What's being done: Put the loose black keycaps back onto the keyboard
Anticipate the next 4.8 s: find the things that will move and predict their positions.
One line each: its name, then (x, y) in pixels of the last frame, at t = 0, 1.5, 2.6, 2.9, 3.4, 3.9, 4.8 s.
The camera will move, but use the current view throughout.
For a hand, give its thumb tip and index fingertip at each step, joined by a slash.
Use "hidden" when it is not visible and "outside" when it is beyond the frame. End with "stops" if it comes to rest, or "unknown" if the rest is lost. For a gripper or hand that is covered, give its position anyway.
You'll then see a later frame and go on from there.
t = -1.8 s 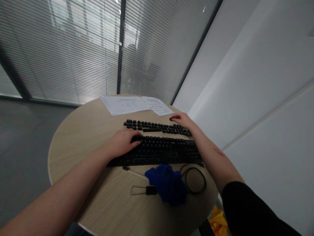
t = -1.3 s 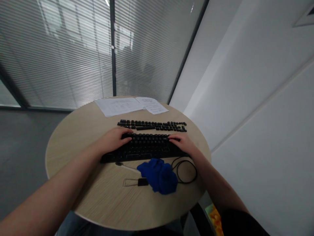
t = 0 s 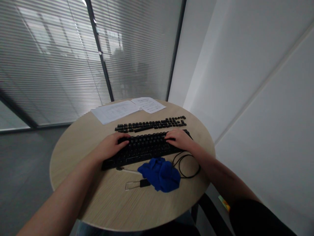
black keycap: hidden (172, 118) (172, 118) (169, 118) (165, 115) (178, 130) (172, 137)
right hand: (167, 141)/(164, 140) (169, 139)/(167, 140) (168, 118)/(167, 118) (167, 119)/(167, 118) (164, 115)/(164, 114) (177, 131)/(177, 131) (171, 138)/(171, 139)

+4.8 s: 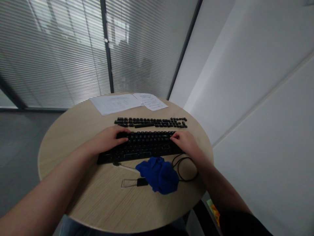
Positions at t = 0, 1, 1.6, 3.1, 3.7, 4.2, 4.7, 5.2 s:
right hand: (171, 138)/(171, 139) (172, 140)/(171, 138) (173, 140)/(171, 139) (173, 140)/(171, 142) (174, 139)/(171, 139) (177, 138)/(172, 138) (177, 139)/(171, 139) (179, 125)/(176, 124)

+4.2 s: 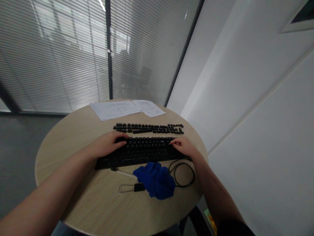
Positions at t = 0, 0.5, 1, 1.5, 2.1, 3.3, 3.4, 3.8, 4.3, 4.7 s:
black keycap: (175, 125) (175, 125) (175, 125) (175, 125) (170, 124) (171, 142) (171, 142) (171, 143) (171, 144) hidden
right hand: (174, 144)/(170, 144) (175, 144)/(168, 145) (176, 131)/(173, 130) (171, 123)/(169, 122) (170, 124)/(168, 123) (173, 145)/(171, 142) (173, 145)/(170, 142) (173, 146)/(170, 146) (173, 146)/(170, 145) (175, 143)/(172, 143)

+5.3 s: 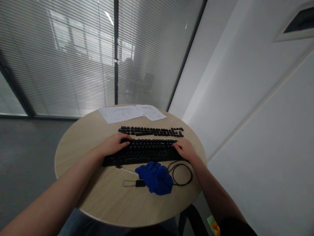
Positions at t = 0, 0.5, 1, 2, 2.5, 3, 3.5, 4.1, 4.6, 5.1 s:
black keycap: (178, 128) (178, 128) (173, 127) (170, 124) (177, 143) stops
right hand: (174, 144)/(174, 148) (177, 127)/(176, 127) (174, 128)/(173, 128) (171, 126)/(170, 124) (178, 145)/(177, 143) (176, 146)/(175, 146) (176, 146)/(174, 146) (176, 147)/(174, 147) (178, 143)/(176, 145) (177, 146)/(176, 148)

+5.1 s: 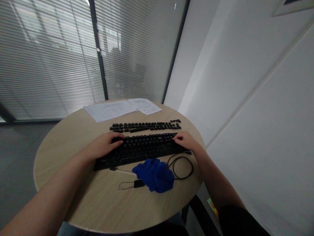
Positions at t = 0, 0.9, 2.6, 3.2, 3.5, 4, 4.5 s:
black keycap: (172, 121) (172, 121) hidden (178, 136) (177, 138) (176, 138) hidden

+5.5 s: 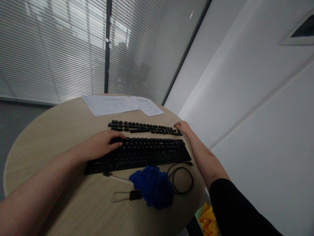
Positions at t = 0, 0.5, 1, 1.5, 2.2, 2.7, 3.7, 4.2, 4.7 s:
black keycap: (175, 126) (186, 145) (182, 146) (182, 146) hidden hidden hidden hidden hidden
black keycap: hidden (179, 127) (179, 127) (179, 127) (179, 127) (179, 127) (178, 126) (183, 127) (184, 145)
right hand: (176, 126)/(175, 125) (188, 146)/(186, 144) (182, 147)/(179, 145) (182, 147)/(179, 147) (183, 148)/(179, 147) (184, 147)/(180, 145) (179, 126)/(177, 125) (183, 129)/(181, 126) (185, 147)/(181, 144)

